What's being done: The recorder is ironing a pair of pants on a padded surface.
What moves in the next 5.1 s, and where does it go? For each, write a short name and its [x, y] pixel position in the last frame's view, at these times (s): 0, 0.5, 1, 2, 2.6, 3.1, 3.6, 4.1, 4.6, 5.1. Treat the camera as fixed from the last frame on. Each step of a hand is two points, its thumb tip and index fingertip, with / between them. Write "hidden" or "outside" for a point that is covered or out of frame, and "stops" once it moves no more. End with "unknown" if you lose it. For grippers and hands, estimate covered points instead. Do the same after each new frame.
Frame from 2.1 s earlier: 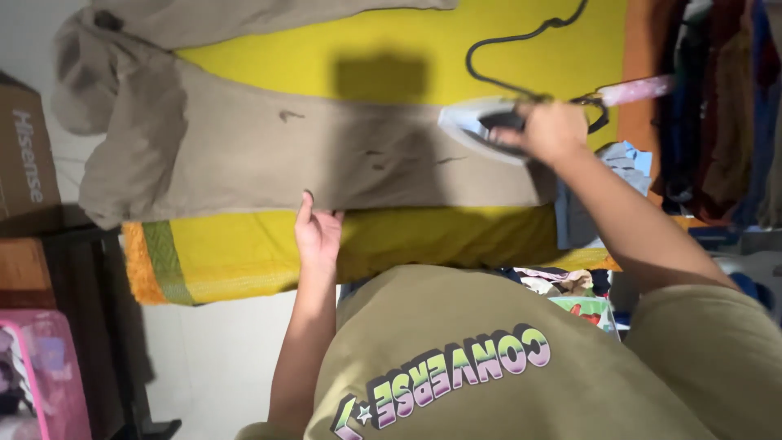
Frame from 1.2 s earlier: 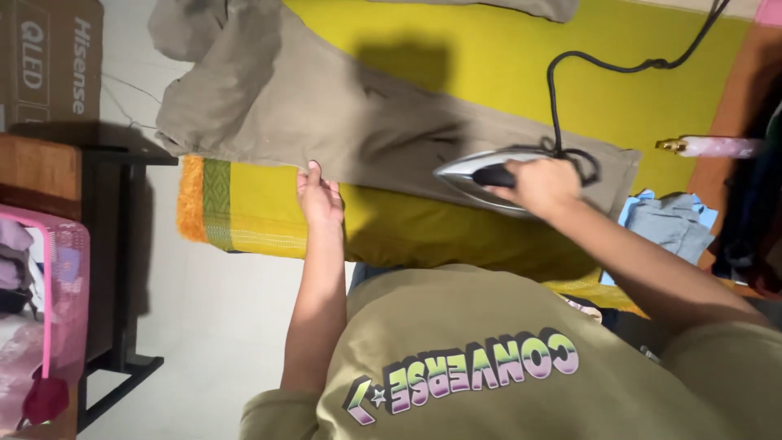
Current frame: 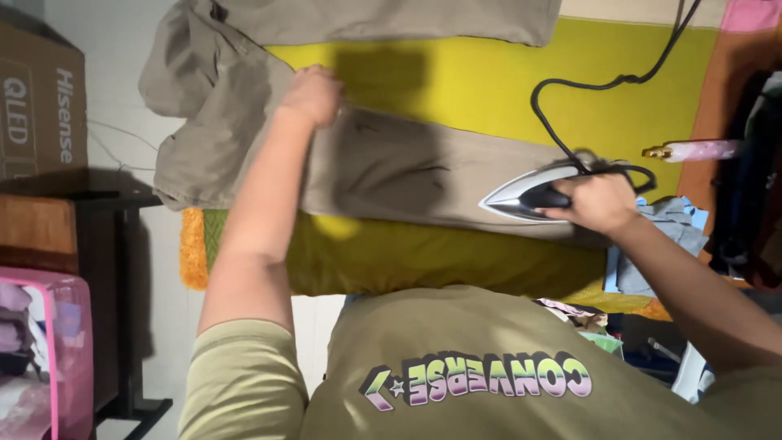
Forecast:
clothes iron with black handle and cord: [540, 199] [386, 152] [318, 107] [297, 114] [559, 176] [626, 159] [647, 21] [659, 45] [598, 87] [598, 87]
khaki pants: [332, 159] [311, 156] [303, 147] [317, 141] [317, 141] [317, 141] [317, 141] [317, 141] [353, 156] [367, 127]
left hand: [334, 108]/[335, 96] [298, 94]/[290, 80] [288, 66]/[283, 64] [291, 48]/[293, 44] [413, 160]/[410, 119] [413, 184]/[404, 141] [447, 211]/[439, 165] [437, 176]/[432, 146] [223, 170]/[180, 152] [210, 210]/[201, 175]
right hand: [535, 214]/[554, 192] [398, 179]/[423, 159] [358, 144]/[384, 132] [345, 148]/[366, 138] [545, 178]/[573, 175] [578, 173]/[602, 167] [592, 46]/[627, 40] [723, 24]/[700, 5] [493, 70]/[484, 71] [372, 51]/[383, 36]

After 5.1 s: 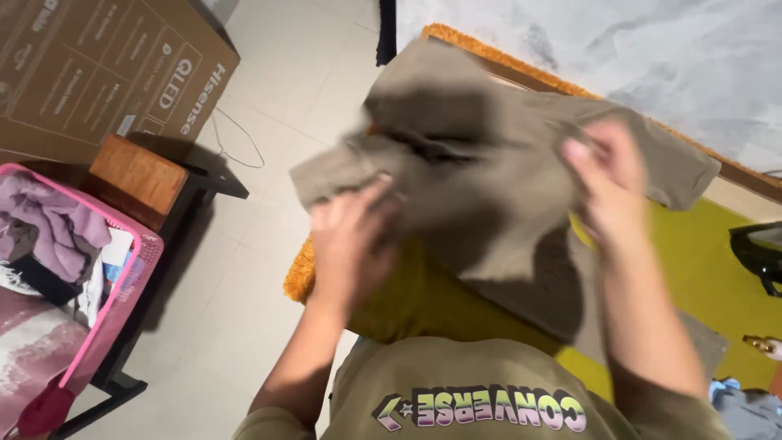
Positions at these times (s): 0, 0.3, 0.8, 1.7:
khaki pants: [513, 202] [546, 228] [534, 242] [522, 257]
left hand: [381, 230]/[392, 199] [442, 286]/[440, 262] [431, 305]/[415, 293] [400, 239]/[406, 236]
right hand: [567, 150]/[580, 141] [624, 262]/[648, 250] [502, 201]/[506, 163] [483, 221]/[464, 193]

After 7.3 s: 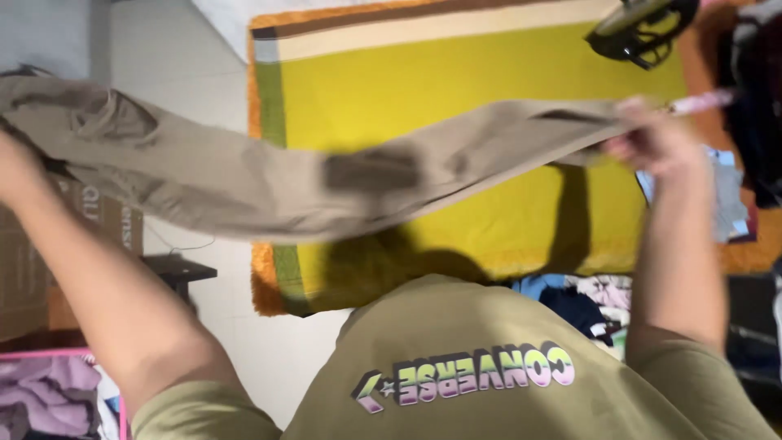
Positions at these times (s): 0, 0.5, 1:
khaki pants: [318, 193] [380, 133] [398, 99]
right hand: [632, 109]/[627, 115] outside unknown

